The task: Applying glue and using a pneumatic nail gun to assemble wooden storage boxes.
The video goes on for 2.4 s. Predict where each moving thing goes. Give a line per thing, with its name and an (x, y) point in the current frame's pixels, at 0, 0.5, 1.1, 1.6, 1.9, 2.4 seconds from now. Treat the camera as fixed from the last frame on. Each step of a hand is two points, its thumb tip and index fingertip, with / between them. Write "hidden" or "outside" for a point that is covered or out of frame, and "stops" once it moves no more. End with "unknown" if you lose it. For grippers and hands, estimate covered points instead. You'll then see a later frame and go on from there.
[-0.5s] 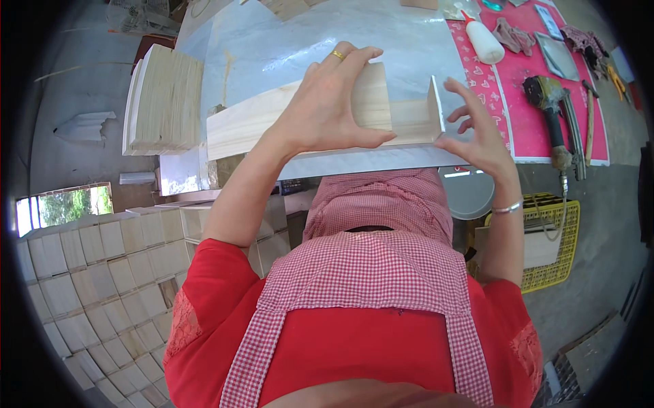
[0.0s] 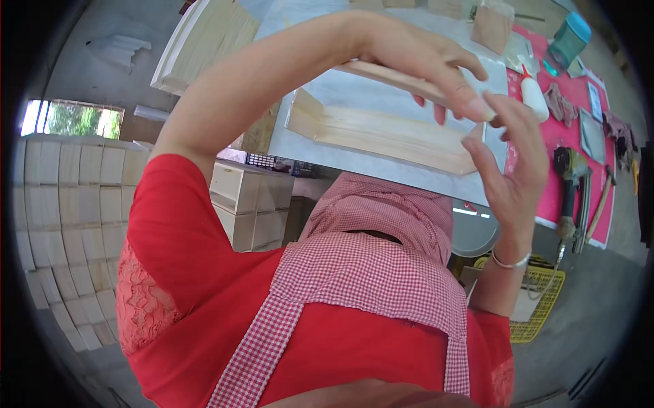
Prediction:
long pale wooden plank: (396, 79) (378, 57) (366, 91) (362, 121) (366, 118) (369, 117)
left hand: (471, 120)/(471, 84) (474, 147)/(511, 76) (457, 146)/(483, 82) (433, 160)/(451, 101) (433, 162)/(453, 103) (433, 164)/(454, 106)
right hand: (479, 137)/(501, 101) (500, 115)/(491, 113) (504, 173)/(521, 138) (437, 173)/(461, 119) (432, 170)/(454, 119) (433, 170)/(455, 120)

